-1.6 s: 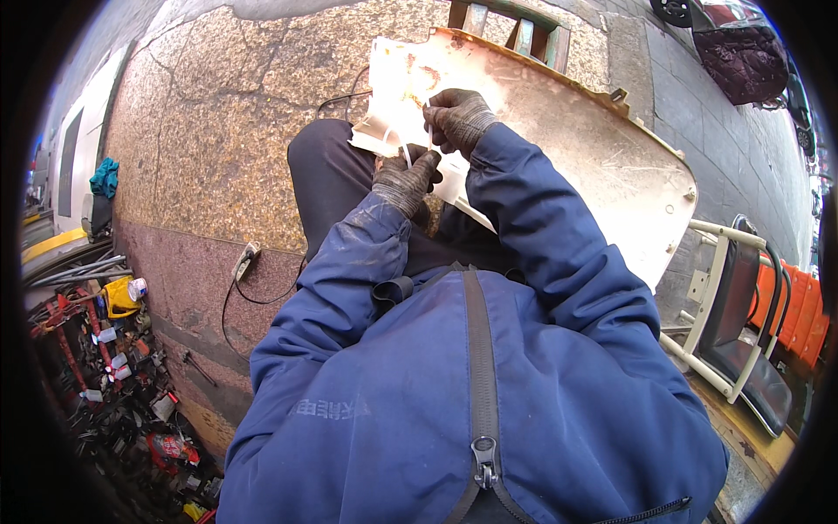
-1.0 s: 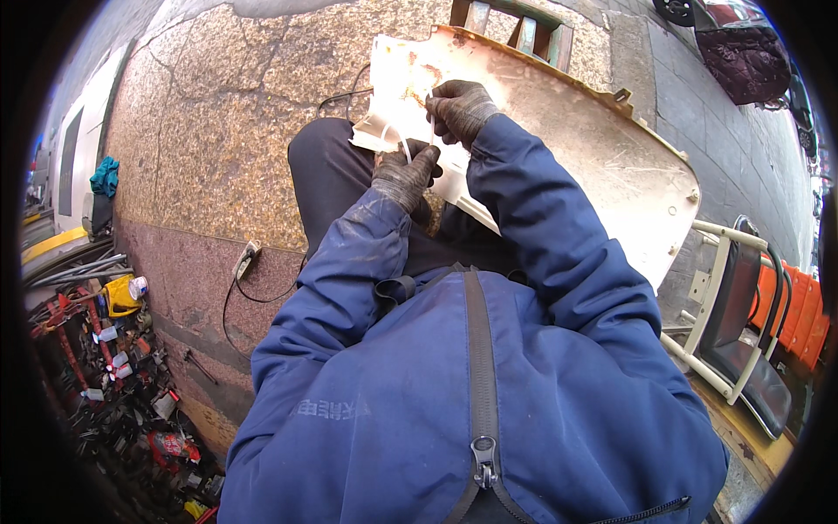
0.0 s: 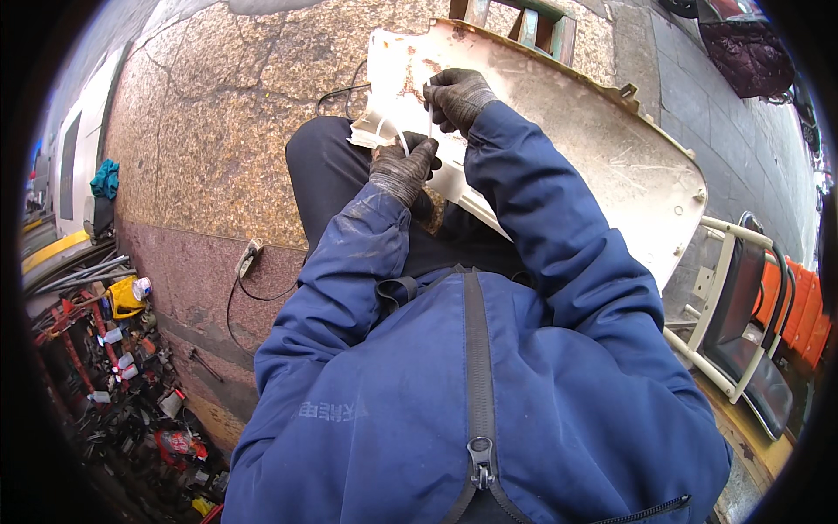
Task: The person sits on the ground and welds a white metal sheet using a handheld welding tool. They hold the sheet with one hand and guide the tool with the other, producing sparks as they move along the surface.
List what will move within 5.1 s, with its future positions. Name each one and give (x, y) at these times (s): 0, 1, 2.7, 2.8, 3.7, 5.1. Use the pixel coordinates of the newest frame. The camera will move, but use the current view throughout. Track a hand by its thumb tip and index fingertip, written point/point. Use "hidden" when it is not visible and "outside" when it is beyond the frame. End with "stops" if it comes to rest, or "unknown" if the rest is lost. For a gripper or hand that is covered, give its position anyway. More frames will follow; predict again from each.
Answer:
right hand: (422, 91)/(423, 95) (423, 90)/(424, 95) (424, 83)/(424, 88) (424, 82)/(424, 88) (423, 77)/(422, 87) (420, 71)/(420, 76)

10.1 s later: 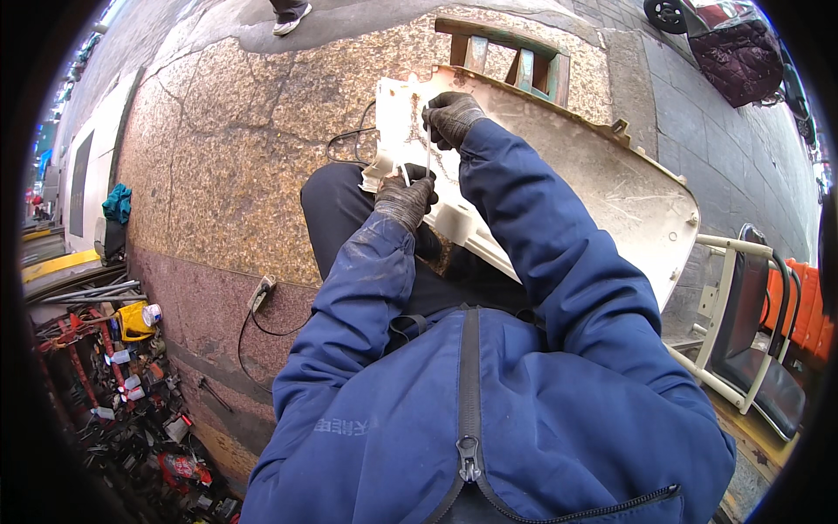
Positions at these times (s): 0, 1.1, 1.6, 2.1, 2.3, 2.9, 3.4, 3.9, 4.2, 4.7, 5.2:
thin white plastic welding rod: (428, 162) (429, 165) (430, 170) (430, 171) (430, 172) (431, 174) (430, 175) stops
left hand: (431, 180)/(433, 177) (432, 181)/(434, 179) (432, 185)/(433, 183) (433, 189)/(435, 185) (434, 189)/(435, 185) (435, 189)/(434, 188) (435, 191)/(434, 189) (435, 194)/(434, 191) (434, 195)/(434, 192) stops
right hand: (422, 113)/(422, 118) (423, 116)/(423, 120) (421, 120)/(421, 125) (421, 121)/(422, 126) (421, 122)/(422, 126) (422, 123)/(423, 128) (422, 123)/(422, 130) (423, 126)/(423, 130) stops

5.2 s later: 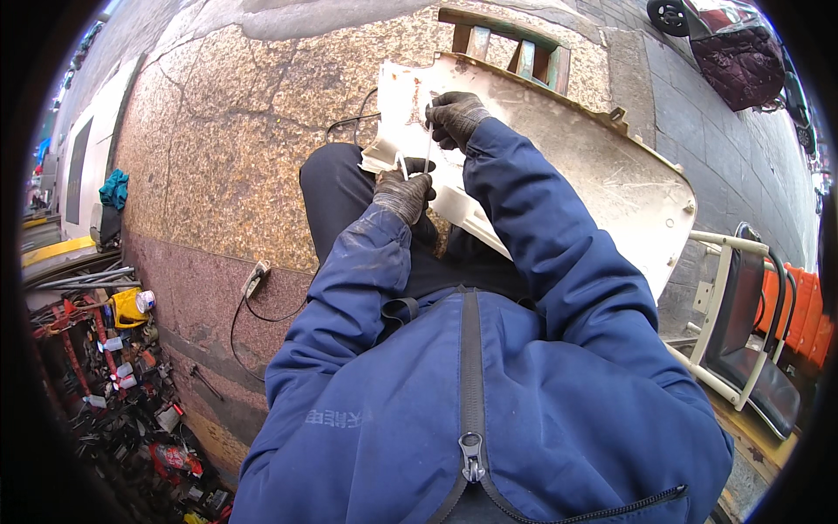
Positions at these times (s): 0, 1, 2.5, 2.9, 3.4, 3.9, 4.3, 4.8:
thin white plastic welding rod: (427, 162) (425, 162) (426, 166) (428, 166) (431, 172) (434, 190) (434, 196) (438, 190)
left hand: (427, 180)/(430, 168) (426, 180)/(428, 169) (426, 181)/(430, 171) (428, 181)/(431, 172) (432, 182)/(431, 180) (416, 177)/(403, 167) (398, 181)/(380, 143) (420, 202)/(415, 180)
right hand: (424, 113)/(426, 114) (423, 121)/(426, 119) (424, 138)/(426, 132) (425, 138)/(427, 132) (427, 141)/(428, 138) (432, 144)/(433, 142) stops

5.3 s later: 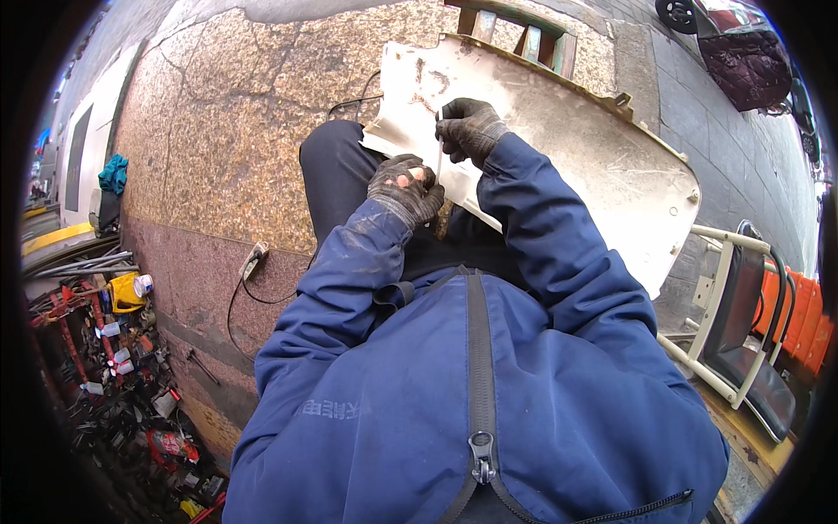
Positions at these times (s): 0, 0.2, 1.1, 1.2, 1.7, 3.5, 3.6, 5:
thin white plastic welding rod: (439, 170) (438, 171) (449, 190) (450, 190) (449, 192) (452, 194) (452, 195) (459, 194)
left hand: (437, 192)/(424, 186) (438, 192)/(428, 187) (450, 209)/(434, 194) (451, 210)/(434, 195) (452, 213)/(439, 198) (454, 213)/(439, 198) (454, 213)/(440, 198) (462, 215)/(445, 201)
right hand: (437, 127)/(437, 125) (436, 125)/(436, 123) (436, 141)/(433, 135) (436, 141)/(433, 135) (436, 146)/(434, 139) (440, 149)/(439, 139) (440, 148)/(439, 139) (446, 151)/(444, 143)

